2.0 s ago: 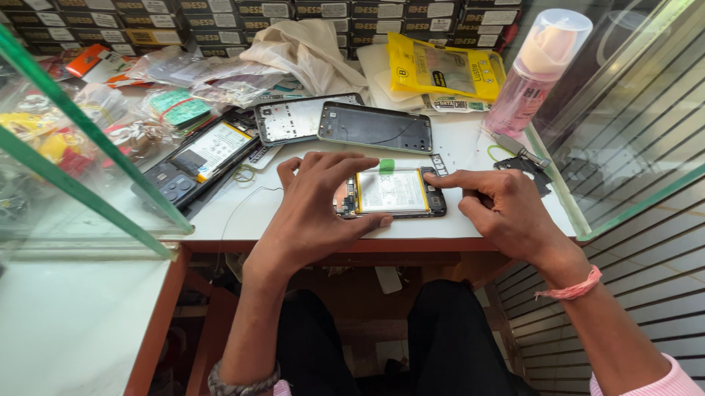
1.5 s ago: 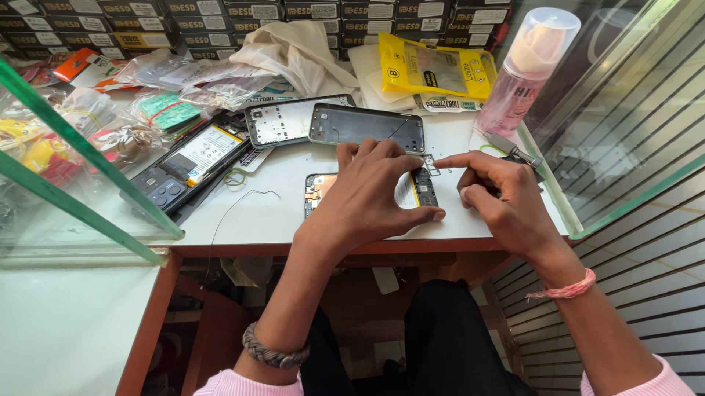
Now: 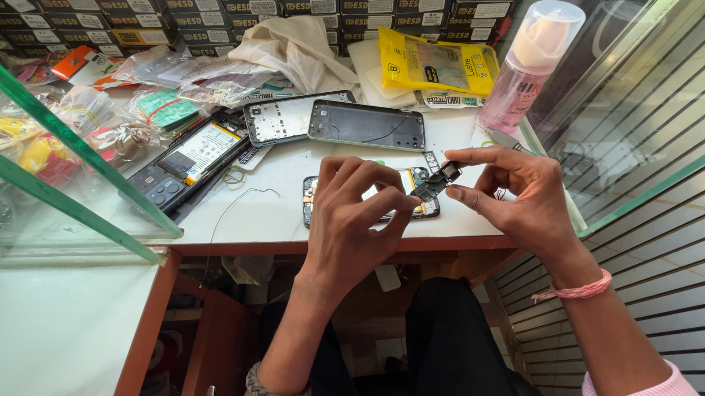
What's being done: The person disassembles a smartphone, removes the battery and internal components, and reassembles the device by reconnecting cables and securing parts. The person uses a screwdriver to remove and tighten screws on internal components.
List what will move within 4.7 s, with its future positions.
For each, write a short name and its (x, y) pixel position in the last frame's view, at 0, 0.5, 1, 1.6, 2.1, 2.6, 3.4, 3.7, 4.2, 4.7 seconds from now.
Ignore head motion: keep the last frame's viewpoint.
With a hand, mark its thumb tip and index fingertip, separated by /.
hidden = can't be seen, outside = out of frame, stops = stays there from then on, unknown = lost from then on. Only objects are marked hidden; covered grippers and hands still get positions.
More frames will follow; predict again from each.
small black speaker module: (436, 181) (419, 174) (427, 188) (426, 190) (426, 193) stops
left hand: (412, 204)/(408, 208) (416, 159)/(417, 140) (422, 162)/(419, 152) (427, 186)/(421, 166) (433, 207)/(425, 173) (433, 208)/(436, 183) (430, 212)/(431, 189) (429, 212)/(427, 185) (428, 217)/(428, 179) (428, 212)/(430, 186)
right hand: (451, 195)/(451, 156) (448, 201)/(443, 160) (449, 198)/(440, 166) (449, 200)/(441, 183) (452, 202)/(444, 185) (451, 202)/(448, 188) (442, 219)/(472, 203) (442, 219)/(472, 203) (441, 220)/(471, 203) (444, 219)/(463, 200)

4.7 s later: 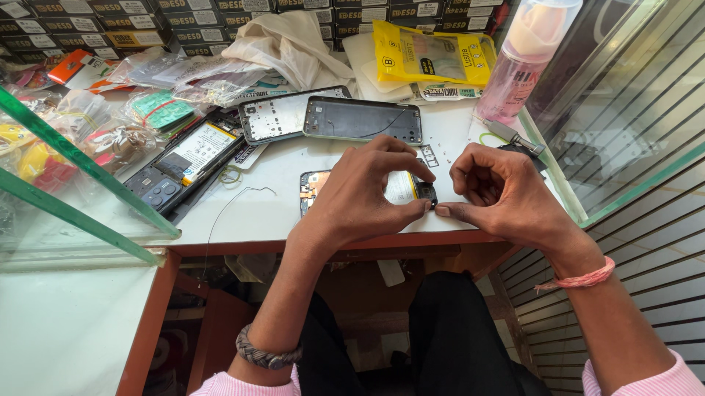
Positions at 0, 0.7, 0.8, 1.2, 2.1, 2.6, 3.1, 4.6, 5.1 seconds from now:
small black speaker module: (425, 190) (423, 181) (423, 182) (425, 185) (426, 172) (450, 161) (450, 158) (464, 150) (472, 149)
left hand: (424, 207)/(426, 181) (422, 212)/(420, 148) (421, 214)/(420, 147) (425, 215)/(416, 168) (433, 193)/(417, 138) (425, 182)/(417, 169) (426, 187)/(414, 167) (423, 183)/(412, 152) (426, 190)/(415, 173)
right hand: (441, 214)/(460, 194) (436, 215)/(432, 193) (435, 216)/(432, 195) (434, 210)/(429, 185) (445, 189)/(433, 162) (458, 171)/(457, 137) (458, 168)/(461, 137) (473, 159)/(473, 131) (480, 158)/(480, 130)

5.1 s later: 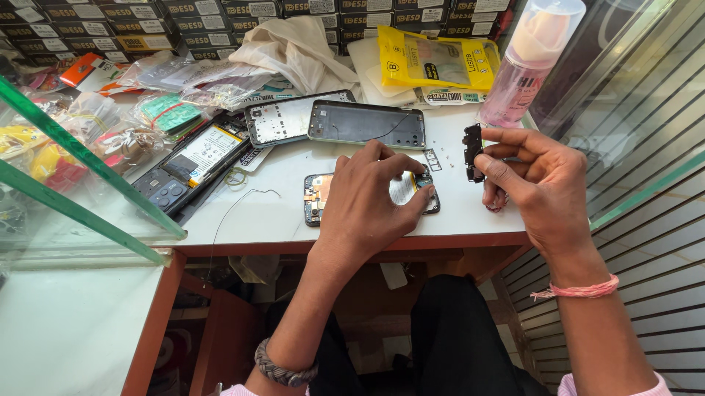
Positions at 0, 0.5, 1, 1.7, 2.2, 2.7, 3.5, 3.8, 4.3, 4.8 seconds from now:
small black speaker module: (474, 153) (466, 155) (466, 156) (465, 155) (468, 154) (468, 155) (464, 155) (451, 165) (446, 172) (454, 168)
left hand: (428, 193)/(417, 176) (422, 186)/(418, 173) (430, 195)/(415, 170) (430, 195)/(409, 173) (427, 189)/(412, 167) (424, 189)/(415, 163) (411, 179)/(419, 169) (427, 168)/(426, 158) (434, 143)/(427, 142) (428, 147)/(425, 144)
right hand: (481, 162)/(482, 135) (475, 164)/(475, 136) (475, 165)/(474, 136) (475, 164)/(474, 135) (477, 162)/(478, 135) (477, 162)/(479, 134) (473, 164)/(472, 142) (461, 175)/(461, 160) (449, 210)/(456, 144) (446, 210)/(457, 134)

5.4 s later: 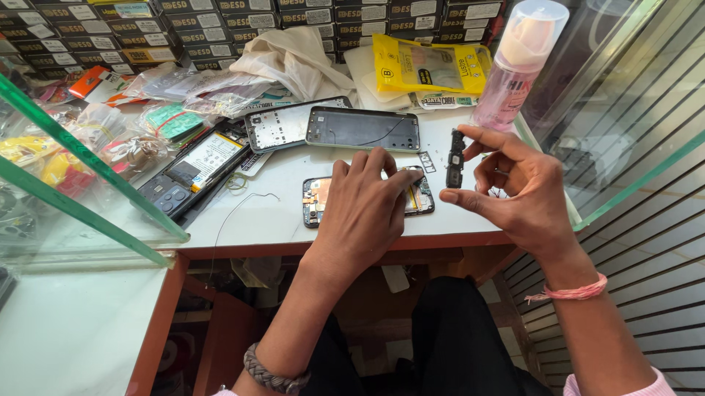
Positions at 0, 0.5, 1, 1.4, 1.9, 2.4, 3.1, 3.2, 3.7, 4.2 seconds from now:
opened smartphone with exposed battery: (368, 198) (368, 198) (368, 198) (368, 198) (368, 198) (366, 200) (362, 196) (363, 196) (359, 191) (380, 181)
small black speaker module: (455, 160) (457, 159) (454, 161) (454, 161) (453, 161) (432, 194) (436, 189) (442, 178) (437, 163) hidden
left hand: (400, 192)/(414, 172) (395, 187)/(404, 169) (386, 196)/(411, 169) (397, 188)/(412, 169) (401, 182)/(408, 172) (404, 179)/(412, 172) (402, 225)/(396, 170) (403, 222)/(395, 162) (417, 171)/(402, 152) (440, 163)/(435, 142)
right hand: (446, 200)/(460, 133) (448, 201)/(460, 132) (448, 202)/(456, 135) (448, 201)/(455, 137) (448, 203)/(455, 135) (431, 232)/(433, 168) (430, 227)/(435, 167) (433, 209)/(444, 151) (446, 187)/(457, 133) (447, 185)/(439, 176)

